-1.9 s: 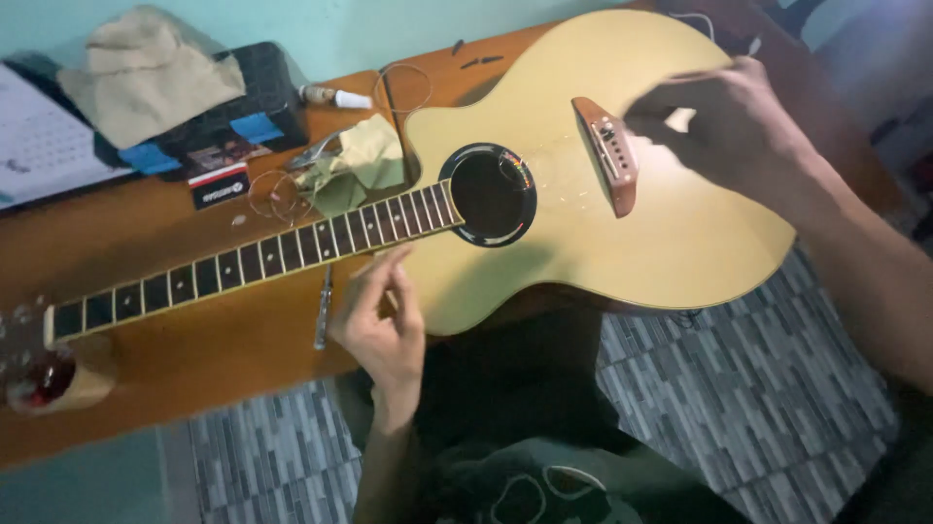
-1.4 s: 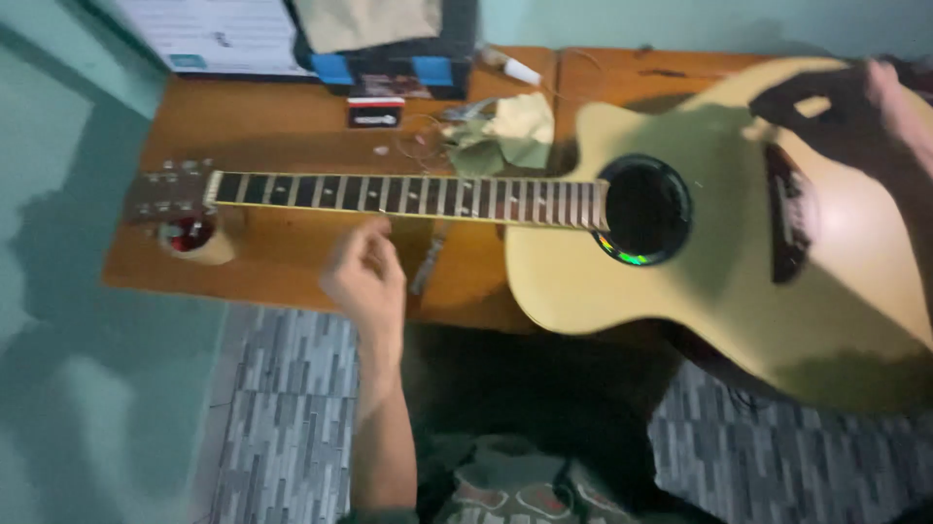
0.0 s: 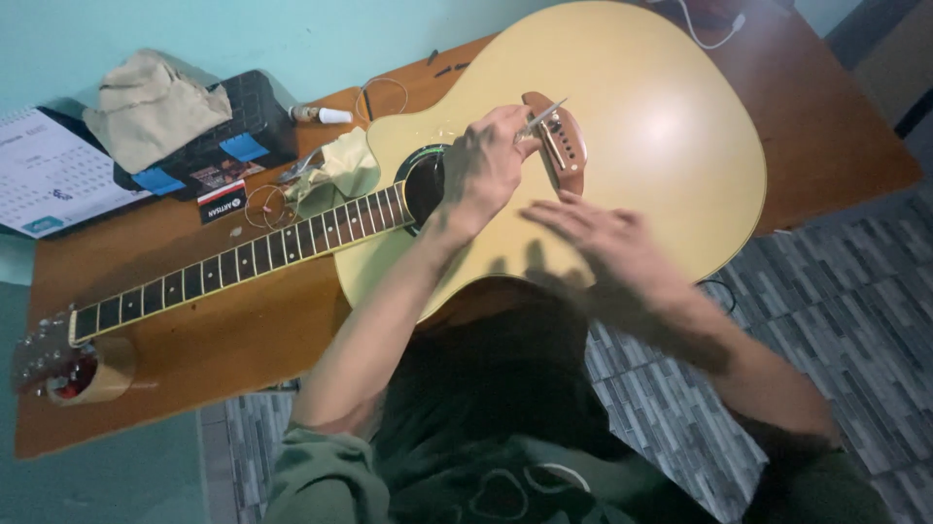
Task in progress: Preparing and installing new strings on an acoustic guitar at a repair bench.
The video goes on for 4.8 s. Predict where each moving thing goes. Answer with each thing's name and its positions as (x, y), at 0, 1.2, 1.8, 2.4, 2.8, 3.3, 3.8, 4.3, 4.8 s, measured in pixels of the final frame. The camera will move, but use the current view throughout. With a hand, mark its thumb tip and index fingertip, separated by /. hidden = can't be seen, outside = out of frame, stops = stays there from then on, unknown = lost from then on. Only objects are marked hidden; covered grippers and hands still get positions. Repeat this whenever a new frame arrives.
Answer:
clear-handled screwdriver: (534, 124) (531, 136) (529, 141) (522, 144) (482, 142) (259, 285) (312, 280) (298, 313) (329, 307)
black bridge pin: (555, 127) (555, 127) (555, 127) (558, 121) (553, 119) hidden hidden hidden (437, 73)
left hand: (539, 141)/(535, 115) (518, 139)/(527, 126) (513, 147)/(528, 131) (507, 155)/(531, 132) (476, 168)/(477, 134) (256, 292)/(259, 268) (322, 294)/(335, 258) (295, 332)/(299, 308) (329, 331)/(328, 317)
right hand: (551, 270)/(515, 204) (575, 122)/(562, 116) (573, 123)/(563, 116) (558, 122)/(570, 119) (571, 118)/(572, 101) (554, 114)/(571, 112) (377, 202)/(380, 211) (397, 34)/(393, 52) (465, 76)/(455, 68)

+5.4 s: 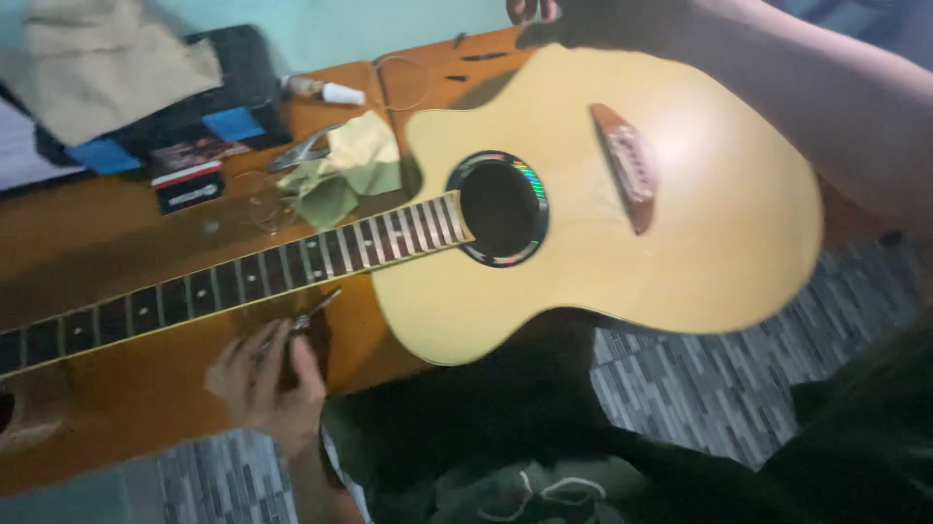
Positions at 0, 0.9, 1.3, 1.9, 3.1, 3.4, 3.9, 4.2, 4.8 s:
clear-handled screwdriver: (300, 322) (302, 343) stops
guitar string with green tag: hidden (548, 177) (513, 204) (520, 198) (483, 180) (489, 184) (487, 182) (484, 182) (491, 187)
left hand: (298, 336)/(283, 329) (574, 228)/(577, 228) (513, 229)/(539, 234) (553, 202)/(576, 209) (520, 196)/(542, 207) (525, 197)/(545, 207) stops
right hand: (603, 39)/(593, 46) (673, 159)/(659, 157) (634, 164)/(625, 149) (650, 107)/(642, 119) (647, 127)/(655, 129) (650, 138)/(653, 140) (642, 152)/(654, 145) (636, 147)/(639, 157) (628, 152)/(638, 156)

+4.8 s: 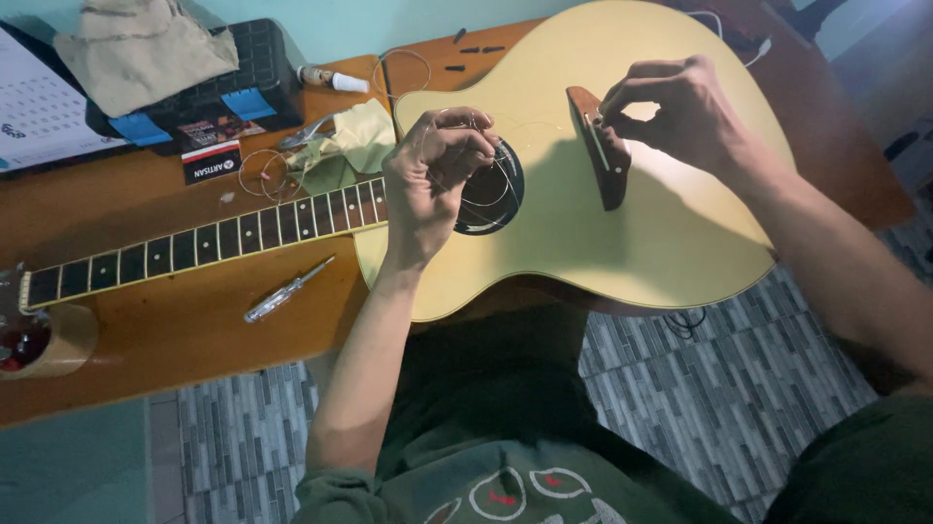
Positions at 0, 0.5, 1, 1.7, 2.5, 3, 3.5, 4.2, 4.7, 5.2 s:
guitar string with green tag: (466, 153) (466, 153) (482, 160) (481, 162) (444, 153) (434, 153) (435, 154) (444, 156) (442, 156) (408, 143)
left hand: (478, 150)/(487, 149) (481, 151)/(489, 153) (493, 158)/(507, 160) (478, 180)/(510, 168) (448, 132)/(454, 142) (431, 125)/(436, 133) (432, 129)/(441, 138) (448, 133)/(457, 144) (461, 138)/(468, 156) (402, 126)/(411, 132)
right hand: (592, 118)/(601, 122) (607, 111)/(608, 104) (619, 75)/(635, 86) (604, 100)/(612, 112) (616, 93)/(614, 105) (607, 108)/(603, 107) (599, 107)/(604, 111) (603, 112)/(601, 118) (602, 114)/(615, 121) (606, 118)/(614, 108)

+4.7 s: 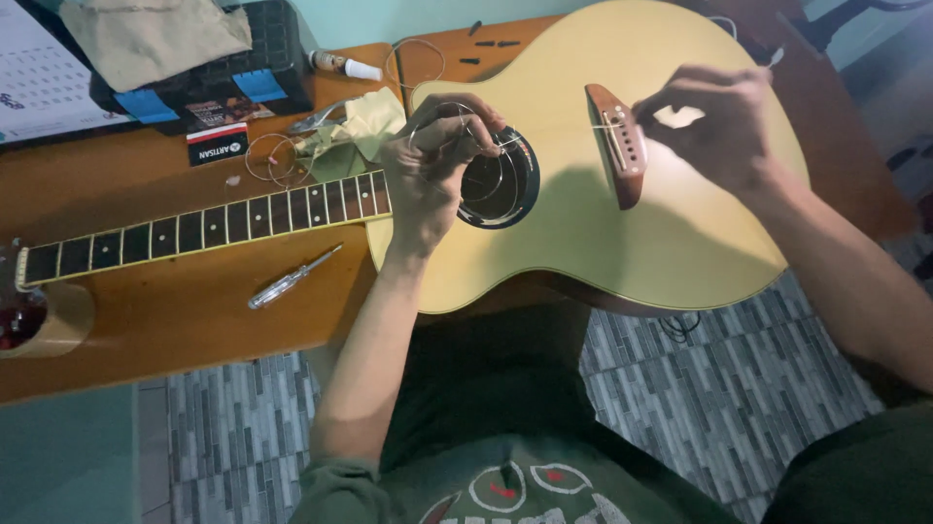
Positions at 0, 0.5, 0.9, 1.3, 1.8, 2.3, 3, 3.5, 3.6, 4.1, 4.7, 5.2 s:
guitar string with green tag: (464, 146) (429, 131) (403, 131) (415, 171) (510, 117) (599, 67) (534, 92) (561, 82) (553, 81) (569, 78) (527, 108) (586, 90)
left hand: (490, 126)/(497, 145) (428, 112)/(438, 118) (425, 122)/(427, 134) (398, 206)/(420, 217) (515, 128)/(591, 53) (582, 122)/(608, 107) (613, 115)/(602, 117) (615, 117)/(615, 118) (617, 117)/(609, 130) (626, 112)/(621, 116) (573, 117)/(578, 122) (550, 94)/(535, 108)
right hand: (623, 111)/(636, 119) (626, 116)/(635, 107) (614, 119)/(613, 113) (616, 127)/(613, 123) (605, 125)/(607, 137) (633, 108)/(624, 112) (624, 114)/(629, 116) (625, 108)/(633, 111) (624, 110)/(625, 116) (652, 87)/(644, 97) (585, 110)/(609, 128) (669, 49)/(646, 68)

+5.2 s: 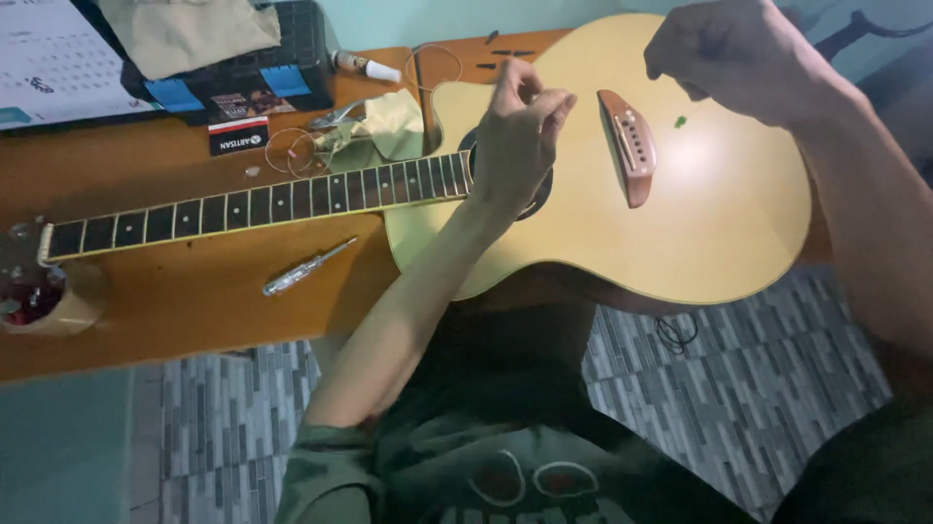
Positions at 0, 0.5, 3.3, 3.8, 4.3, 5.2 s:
guitar string with green tag: (605, 95) (572, 151) (31, 93) hidden hidden hidden
left hand: (570, 97)/(555, 111) (437, 152)/(485, 174) outside unknown
right hand: (684, 60)/(662, 77) (710, 15)/(777, 29) (257, 281)/(152, 33) (351, 243)/(355, 197) (470, 146)/(456, 125) (273, 204)/(236, 221)

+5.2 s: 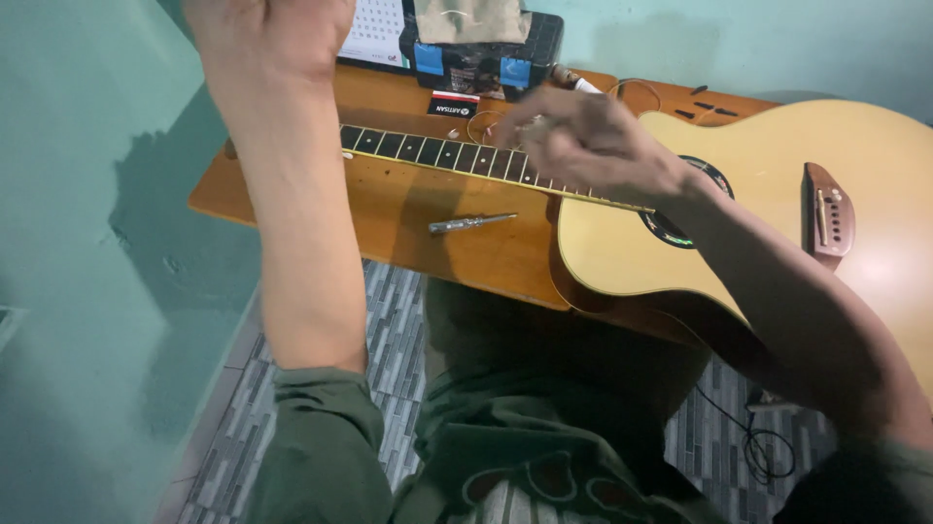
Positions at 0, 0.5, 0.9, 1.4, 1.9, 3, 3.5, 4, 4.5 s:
guitar string with green tag: hidden hidden hidden (500, 345) (460, 298) (513, 253) (535, 228) (520, 194) (554, 178)
left hand: (217, 10)/(185, 22) outside/(104, 19) (300, 61)/(303, 50) (467, 285)/(488, 264) (458, 247)/(469, 212) (546, 208)/(544, 192) (544, 200)/(534, 182) (493, 181)/(508, 180) (473, 245)/(497, 118)
right hand: (547, 140)/(512, 144) (833, 89)/(836, 92) (811, 90)/(799, 123) (740, 170)/(705, 195) (559, 190)/(537, 200) (562, 238)/(557, 177) (557, 222)/(551, 209) (598, 184)/(573, 178) (647, 170)/(625, 141)

